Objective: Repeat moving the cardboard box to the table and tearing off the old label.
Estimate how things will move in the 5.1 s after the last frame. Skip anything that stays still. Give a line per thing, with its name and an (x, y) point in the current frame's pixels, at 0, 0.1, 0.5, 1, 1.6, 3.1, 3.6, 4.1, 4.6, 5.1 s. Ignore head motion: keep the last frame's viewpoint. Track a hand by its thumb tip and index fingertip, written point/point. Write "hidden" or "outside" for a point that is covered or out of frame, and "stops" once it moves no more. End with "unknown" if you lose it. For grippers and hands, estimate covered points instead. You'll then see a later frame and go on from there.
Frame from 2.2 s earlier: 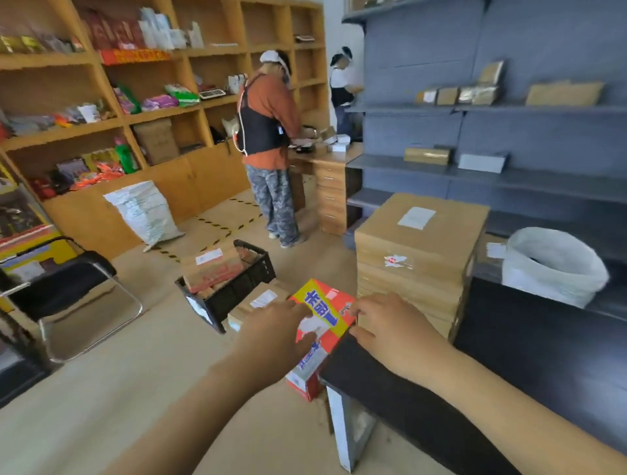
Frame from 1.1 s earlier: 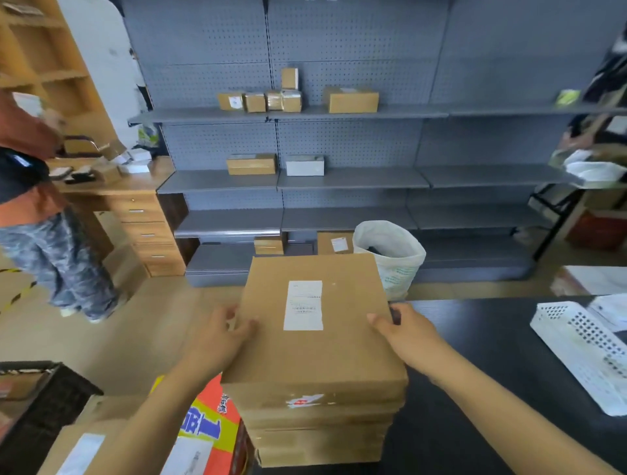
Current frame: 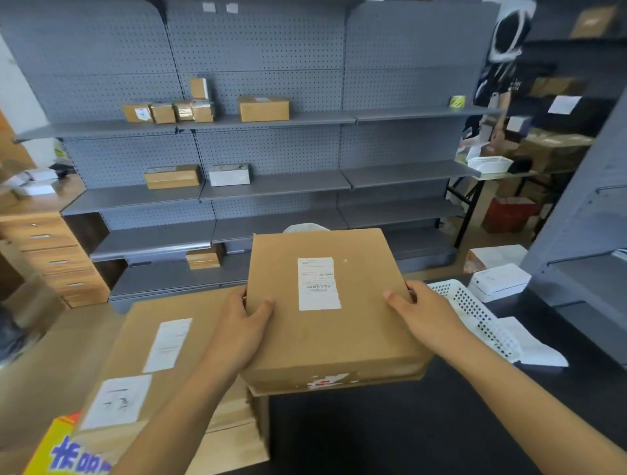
flat brown cardboard box: (328, 306) (364, 306) (410, 326) (398, 355) (401, 366) stops
narrow white old label: (318, 283) (318, 283) (318, 283) (318, 283) (318, 283) (391, 311) (384, 311) (390, 315) (397, 314) (407, 305)
left hand: (269, 291)/(257, 282) (304, 293)/(289, 283) (356, 321)/(331, 311) (359, 361)/(340, 354) (364, 383)/(346, 376) (365, 373)/(354, 351) (372, 370)/(353, 352) (372, 369)/(354, 349) stops
right hand: (386, 287)/(394, 279) (419, 290)/(422, 284) (449, 314)/(451, 308) (431, 356)/(435, 348) (437, 366)/(440, 352) (392, 342)/(395, 347) (393, 349)/(395, 354) (388, 347)/(388, 350) (401, 362)/(401, 366) (415, 350)/(414, 355)

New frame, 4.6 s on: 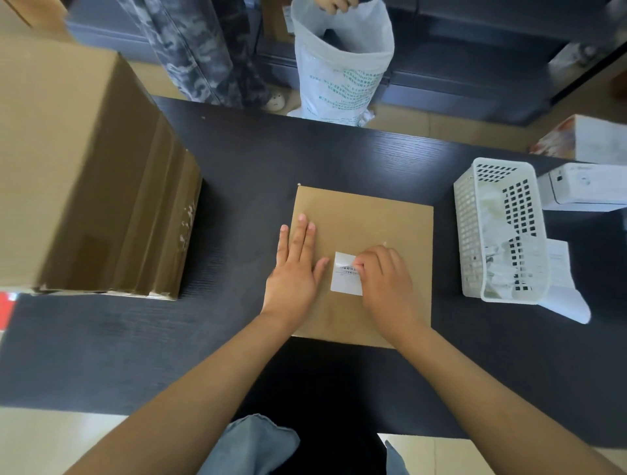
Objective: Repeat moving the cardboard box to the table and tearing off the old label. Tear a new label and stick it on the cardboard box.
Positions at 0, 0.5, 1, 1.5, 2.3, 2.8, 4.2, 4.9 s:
narrow white old label: (346, 274) (358, 293) (523, 272) hidden hidden hidden hidden hidden
square printed shipping label: hidden hidden hidden hidden hidden hidden (582, 265) (605, 264)
white label backing sheet: (563, 284) (563, 284) (563, 284) (563, 284) (563, 284) (563, 284) (575, 289) (597, 287)
left hand: (325, 255)/(310, 219) (326, 256)/(311, 219) (322, 256)/(311, 221) (323, 254)/(311, 222) (419, 265)/(415, 245) (524, 302)/(512, 285) (553, 279)/(545, 274) (609, 285)/(593, 283)
right hand: (365, 264)/(362, 268) (388, 271)/(383, 272) (525, 289)/(526, 274) (497, 271)/(495, 276) (529, 285)/(530, 270) (606, 331)/(591, 318) (593, 289)/(591, 287) (596, 296)/(603, 302)

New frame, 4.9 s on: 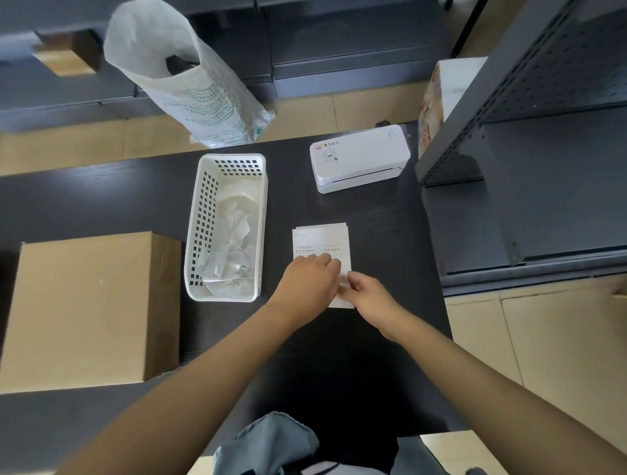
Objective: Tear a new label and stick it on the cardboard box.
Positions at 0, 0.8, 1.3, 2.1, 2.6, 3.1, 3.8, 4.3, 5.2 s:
square printed shipping label: (322, 250) (322, 252) (261, 213) (245, 234) (83, 351) outside outside outside outside
left hand: (338, 270)/(334, 269) (326, 263)/(325, 262) (231, 191)/(239, 197) (251, 240)/(255, 236) (102, 312)/(79, 313) outside outside (36, 306)/(28, 312) (60, 323)/(77, 292)
right hand: (333, 283)/(332, 289) (341, 282)/(331, 276) (359, 294)/(356, 285) (274, 190)/(274, 217) (199, 274)/(201, 270) outside/(3, 349) (37, 326)/(45, 310) (81, 306)/(88, 303) (73, 322)/(92, 280)

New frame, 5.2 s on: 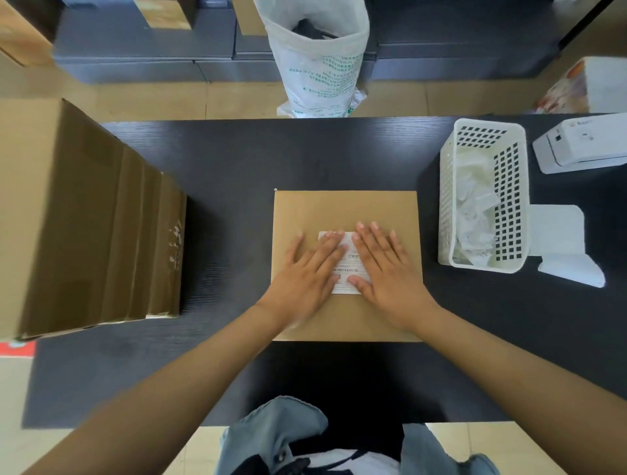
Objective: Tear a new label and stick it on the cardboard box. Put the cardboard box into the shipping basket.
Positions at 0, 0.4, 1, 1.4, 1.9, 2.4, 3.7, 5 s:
flat brown cardboard box: (346, 264) (346, 264) (346, 264) (346, 264) (342, 266) (355, 250) outside outside
square printed shipping label: (346, 262) (346, 263) (586, 365) stops
left hand: (333, 274)/(340, 245) (332, 271)/(326, 232) (332, 290)/(323, 233) (298, 252)/(263, 213) (288, 267)/(273, 257) (278, 245)/(254, 234) outside outside
right hand: (352, 275)/(359, 234) (356, 273)/(366, 232) (365, 285)/(370, 236) (384, 264)/(407, 222) (397, 265)/(406, 259) (434, 246)/(441, 236) outside outside

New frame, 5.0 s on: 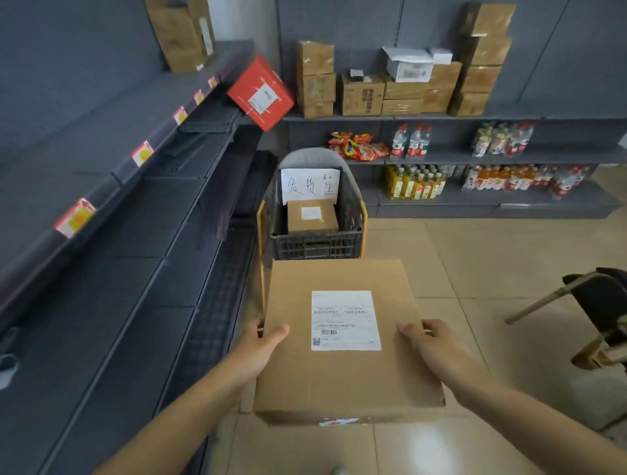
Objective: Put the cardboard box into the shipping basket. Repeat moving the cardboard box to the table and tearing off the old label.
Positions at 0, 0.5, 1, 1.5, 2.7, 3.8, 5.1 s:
flat brown cardboard box: (345, 338) (310, 233) (308, 187) (310, 192) (311, 213) (305, 149) hidden
left hand: (287, 320)/(272, 319) (271, 222)/(262, 228) (276, 177)/(270, 184) (286, 181)/(282, 186) (290, 204)/(286, 205) (276, 126)/(270, 126) outside
right hand: (404, 320)/(411, 321) (346, 218)/(354, 226) (335, 174)/(341, 180) (331, 180)/(333, 186) (329, 201)/(334, 206) (306, 122)/(307, 122) (317, 473)/outside

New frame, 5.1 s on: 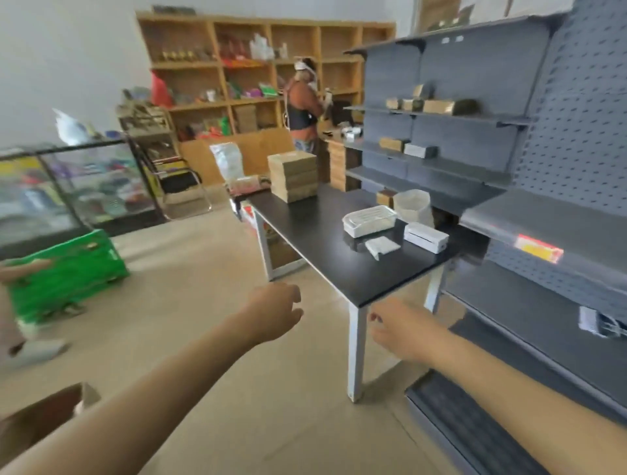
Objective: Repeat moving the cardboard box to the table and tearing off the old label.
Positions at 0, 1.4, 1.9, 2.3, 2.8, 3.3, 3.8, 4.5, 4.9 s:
left hand: (303, 304)/(300, 294) (157, 226)/(156, 227) (167, 199)/(167, 200) (175, 182)/(174, 183) (196, 165)/(198, 165) (242, 150)/(245, 150) (260, 148)/(262, 149) (268, 153)/(264, 154) (275, 148)/(272, 151)
right hand: (370, 321)/(368, 314) (186, 220)/(188, 220) (189, 194)/(191, 195) (192, 183)/(194, 183) (206, 168)/(208, 168) (250, 153)/(253, 155) (271, 152)/(274, 153) (281, 161)/(285, 165) (285, 157)/(289, 162)

